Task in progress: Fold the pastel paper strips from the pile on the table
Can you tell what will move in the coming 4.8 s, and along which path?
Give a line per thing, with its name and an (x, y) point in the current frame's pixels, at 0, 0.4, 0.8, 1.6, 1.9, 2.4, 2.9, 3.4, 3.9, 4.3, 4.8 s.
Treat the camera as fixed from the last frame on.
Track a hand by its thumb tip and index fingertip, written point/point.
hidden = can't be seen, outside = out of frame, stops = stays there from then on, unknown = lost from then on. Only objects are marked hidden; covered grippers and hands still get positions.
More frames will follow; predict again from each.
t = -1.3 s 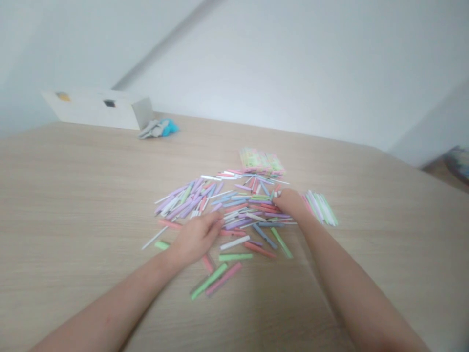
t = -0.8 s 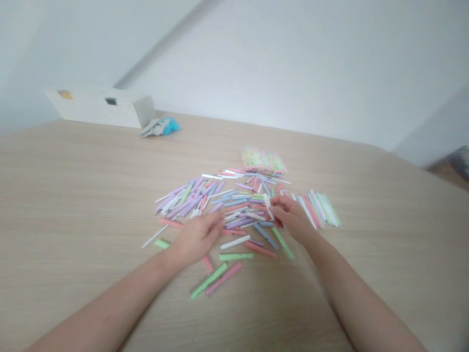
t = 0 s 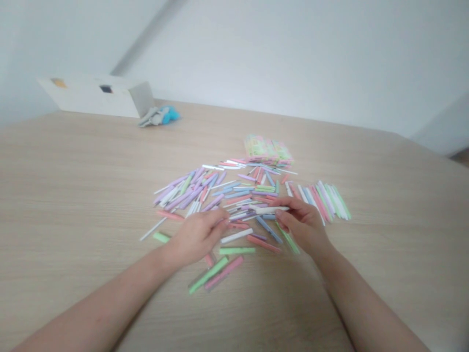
white tapered pen tube: (272, 210) (273, 210) (262, 217) (258, 220) (253, 223) (252, 225) (256, 225) (253, 227) (255, 223) (253, 226) (253, 226)
thin white pen refill: hidden hidden (239, 222) (233, 226) (231, 227) hidden hidden hidden hidden hidden hidden
left hand: (227, 221)/(225, 231) (227, 222)/(226, 231) (229, 224)/(228, 231) (230, 229)/(234, 228) (230, 230)/(234, 228) (230, 229)/(232, 229) (229, 231)/(231, 230) (228, 232)/(232, 225) (230, 232)/(239, 225) stops
right hand: (275, 213)/(272, 206) (276, 214)/(272, 208) (266, 219)/(263, 214) (260, 224)/(256, 221) (253, 229)/(249, 225) (253, 229)/(248, 225) (256, 234)/(255, 225) (252, 232)/(253, 227) (258, 229)/(258, 221) (253, 230)/(254, 226) (250, 229)/(252, 227)

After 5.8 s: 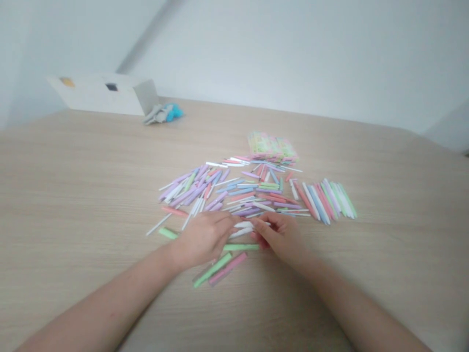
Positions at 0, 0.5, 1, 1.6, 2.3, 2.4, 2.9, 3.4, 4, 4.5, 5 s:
white pen barrel: (237, 225) (234, 221) (237, 226) (235, 223) (234, 223) (234, 223) (232, 225) (234, 227) (227, 218) (222, 209) (223, 215)
left hand: (234, 229)/(242, 225) (232, 226)/(239, 221) (233, 229)/(241, 223) (233, 227)/(240, 222) (231, 226)/(239, 222) (231, 226)/(240, 221) (231, 227)/(237, 223) (235, 231)/(240, 224) (237, 239)/(245, 217) (226, 213)/(223, 192) (233, 219)/(235, 214)
right hand: (252, 220)/(258, 235) (256, 226)/(257, 216) (257, 220)/(263, 235) (259, 226)/(259, 221) (255, 227)/(254, 225) (256, 229)/(254, 222) (255, 224)/(257, 236) (253, 232)/(245, 231) (250, 230)/(246, 235) (261, 226)/(255, 231) (266, 224)/(264, 223)

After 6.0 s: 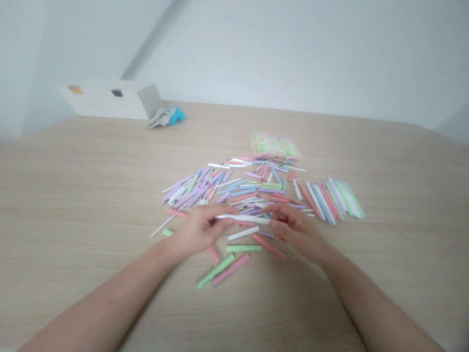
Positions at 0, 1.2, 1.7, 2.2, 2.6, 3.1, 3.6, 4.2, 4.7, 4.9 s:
white tapered pen tube: (259, 220) (265, 224) (264, 228) (263, 228) (262, 229) (258, 230) (257, 223) (255, 226) (257, 222) (258, 223)
white pen barrel: (230, 217) (234, 227) (239, 231) (241, 230) (242, 231) (244, 232) (240, 226) stops
left hand: (234, 220)/(240, 218) (236, 232)/(248, 226) (240, 236)/(251, 227) (239, 236)/(251, 226) (240, 237)/(250, 228) (241, 238)/(251, 227) (236, 230)/(244, 226) stops
right hand: (269, 221)/(264, 219) (265, 225)/(265, 228) (262, 233)/(259, 229) (261, 232)/(257, 229) (258, 232)/(257, 231) (256, 226)/(258, 239) (262, 232)/(262, 221) (262, 222)/(270, 239) (262, 225)/(262, 230) (265, 225)/(263, 221)

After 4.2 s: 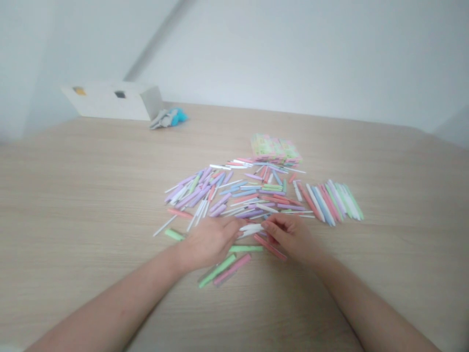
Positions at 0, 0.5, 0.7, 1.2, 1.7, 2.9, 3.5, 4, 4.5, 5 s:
white tapered pen tube: (256, 227) (257, 223) (258, 224) (257, 226) (255, 227) (266, 216) (265, 219) (265, 217) (266, 217) (287, 203)
white pen barrel: (243, 229) (241, 226) (241, 226) (242, 229) (242, 228) (228, 223) (229, 228) (229, 228) (228, 227) (225, 223)
left hand: (239, 234)/(247, 225) (238, 230)/(244, 225) (237, 230)/(244, 225) (240, 233)/(246, 227) (239, 232)/(245, 227) (241, 224)/(243, 224) (242, 231)/(244, 234) (243, 232)/(240, 239) (243, 231)/(239, 238) (238, 225)/(234, 235)
right hand: (263, 223)/(270, 240) (262, 226)/(263, 230) (265, 225)/(264, 222) (264, 221)/(269, 241) (262, 223)/(267, 239) (272, 216)/(270, 214) (271, 217)/(270, 215) (270, 214)/(270, 213) (268, 213)/(272, 221) (291, 197)/(295, 202)

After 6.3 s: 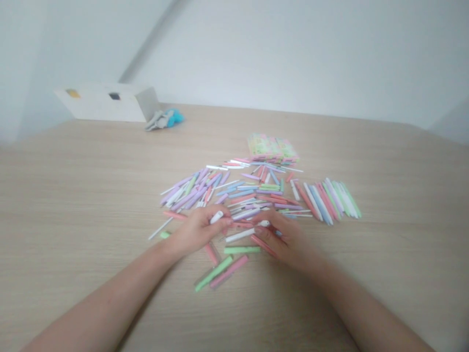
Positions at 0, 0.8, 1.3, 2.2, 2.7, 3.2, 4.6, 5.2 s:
white tapered pen tube: (263, 224) (260, 247) (280, 241) (285, 243) (264, 223) (227, 236) (293, 209) (291, 212)
white pen barrel: (216, 217) (215, 216) (216, 217) (217, 218) (215, 213) (213, 208) (214, 216) (215, 217)
left hand: (232, 219)/(229, 226) (230, 218)/(228, 224) (231, 218)/(228, 225) (232, 220)/(230, 225) (230, 213)/(228, 220) (227, 209)/(226, 213) (230, 218)/(228, 222) (230, 221)/(228, 224)
right hand: (258, 229)/(252, 226) (266, 249)/(261, 242) (266, 243)/(271, 236) (274, 248)/(283, 235) (261, 231)/(259, 226) (228, 239)/(228, 244) (276, 212)/(272, 206) (274, 216)/(270, 214)

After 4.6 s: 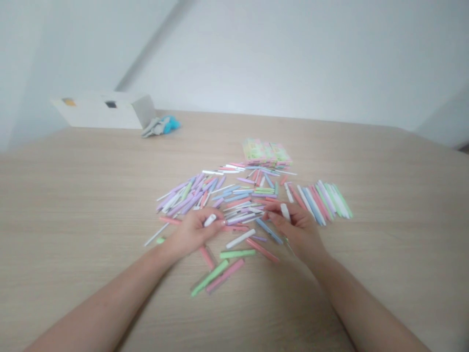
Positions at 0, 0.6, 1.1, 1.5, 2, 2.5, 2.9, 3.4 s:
white tapered pen tube: (285, 211) (284, 214) (283, 217) (275, 225) (275, 213) (272, 205) (271, 204) hidden
left hand: (225, 222)/(224, 225) (225, 224)/(224, 228) (224, 223)/(224, 227) (226, 226)/(225, 231) (222, 219)/(221, 224) (219, 212)/(217, 219) stops
right hand: (270, 214)/(265, 209) (268, 219)/(264, 216) (269, 219)/(265, 218) (260, 227)/(255, 226) (265, 216)/(259, 205) (278, 212)/(270, 199) (277, 209)/(271, 201) (263, 179)/(266, 181)

